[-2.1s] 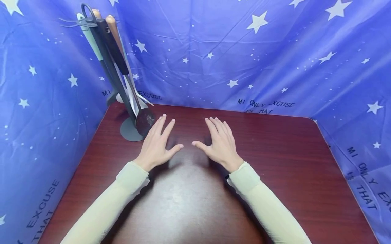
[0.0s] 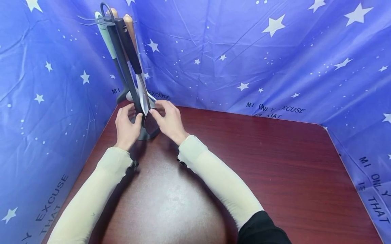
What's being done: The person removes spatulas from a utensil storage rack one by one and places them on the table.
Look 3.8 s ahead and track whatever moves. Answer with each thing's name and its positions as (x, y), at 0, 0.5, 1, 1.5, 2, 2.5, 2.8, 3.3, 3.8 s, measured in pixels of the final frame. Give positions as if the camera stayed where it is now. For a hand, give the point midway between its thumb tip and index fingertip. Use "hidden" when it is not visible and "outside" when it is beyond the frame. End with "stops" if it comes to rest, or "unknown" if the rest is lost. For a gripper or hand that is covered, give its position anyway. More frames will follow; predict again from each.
dark gray utensil rack: (131, 84) (130, 84) (130, 83) (129, 84) (130, 83) (134, 84) (137, 86) (143, 88) (150, 89)
metal spatula with black handle: (141, 79) (140, 79) (140, 79) (140, 79) (141, 79) (146, 82) (150, 84) (157, 87) (165, 89)
white spatula with wooden handle: (139, 77) (139, 77) (139, 77) (139, 77) (139, 77) (143, 79) (146, 81) (155, 83) (163, 87)
left hand: (141, 109) (142, 106) (142, 105) (141, 105) (142, 105) (146, 107) (149, 109) (154, 111) (160, 113)
right hand: (157, 106) (153, 103) (150, 101) (150, 102) (152, 103) (155, 105) (159, 106) (165, 109) (171, 112)

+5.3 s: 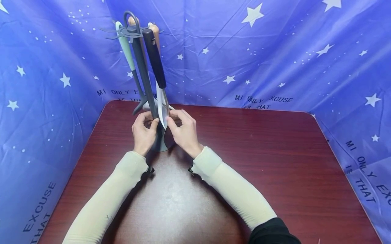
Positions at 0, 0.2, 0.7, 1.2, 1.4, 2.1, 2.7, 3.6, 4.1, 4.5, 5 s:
metal spatula with black handle: (164, 91) (165, 92) (165, 92) (165, 91) (166, 90) (176, 92) (204, 91) (241, 95) (260, 101) (280, 107) (296, 117)
right hand: (173, 116) (173, 115) (173, 115) (172, 114) (174, 114) (181, 117) (205, 116) (242, 117) (262, 122) (281, 126) (299, 132)

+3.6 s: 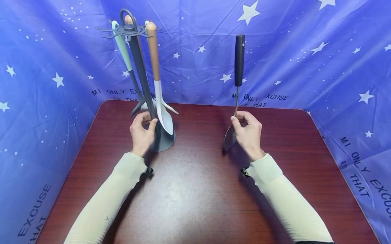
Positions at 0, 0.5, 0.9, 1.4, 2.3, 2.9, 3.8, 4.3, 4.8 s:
metal spatula with black handle: (238, 93) (257, 99) (276, 105) (292, 114) (309, 130) (314, 140) (314, 146) (310, 147) (309, 148)
right hand: (239, 116) (259, 120) (277, 124) (295, 129) (315, 143) (321, 149) (323, 153) (320, 155) (319, 156)

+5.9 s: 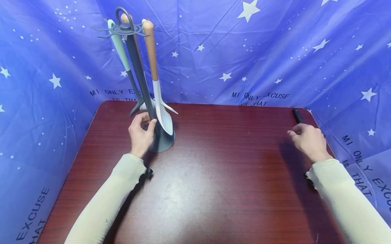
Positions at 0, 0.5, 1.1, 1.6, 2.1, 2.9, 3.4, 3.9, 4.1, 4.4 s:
right hand: (296, 130) (265, 124) (237, 123) (219, 120) (199, 115) (175, 109) (163, 100) (160, 100) (160, 102) (160, 103)

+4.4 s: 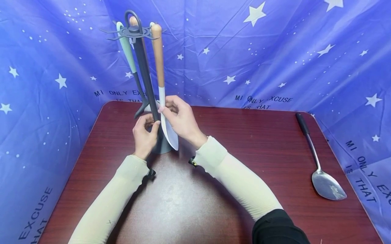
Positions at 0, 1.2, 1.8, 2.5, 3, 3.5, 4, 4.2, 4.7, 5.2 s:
white spatula with wooden handle: (162, 89) (163, 96) (163, 97) (165, 96) (166, 94) (170, 95) (183, 101) (188, 103) (206, 110) (227, 113)
right hand: (165, 105) (167, 112) (168, 112) (169, 111) (171, 109) (175, 110) (186, 115) (191, 117) (209, 121) (230, 122)

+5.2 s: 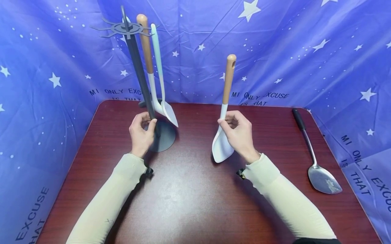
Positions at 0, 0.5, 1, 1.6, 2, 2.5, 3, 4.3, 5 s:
white spatula with wooden handle: (224, 110) (246, 113) (264, 120) (284, 127) (291, 132) (294, 136) (292, 140) (287, 142) (286, 144)
right hand: (226, 118) (248, 121) (266, 126) (287, 132) (294, 136) (298, 140) (297, 142) (292, 143) (291, 145)

